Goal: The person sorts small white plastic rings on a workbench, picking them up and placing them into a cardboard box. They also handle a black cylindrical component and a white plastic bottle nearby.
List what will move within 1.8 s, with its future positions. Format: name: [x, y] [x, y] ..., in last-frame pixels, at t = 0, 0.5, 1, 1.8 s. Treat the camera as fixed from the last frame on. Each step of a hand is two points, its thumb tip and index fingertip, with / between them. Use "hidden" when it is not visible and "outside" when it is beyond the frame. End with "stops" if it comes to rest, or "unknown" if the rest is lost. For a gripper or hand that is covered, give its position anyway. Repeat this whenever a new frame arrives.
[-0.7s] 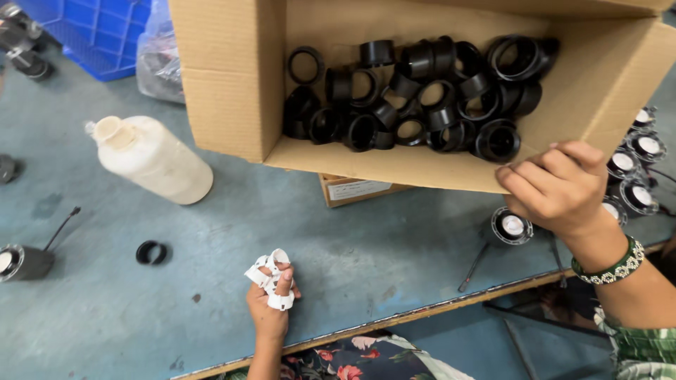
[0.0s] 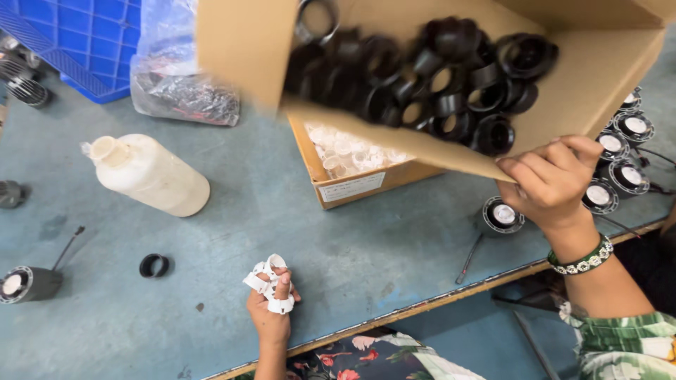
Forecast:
cardboard box of black rings: [423, 74] hidden hidden [494, 11]
bunch of white plastic rings: [269, 283] [272, 280] [270, 275] [283, 278]
left hand: [286, 275]/[282, 270] [287, 274]/[283, 269] [290, 272]/[286, 267] [296, 270]/[294, 264]

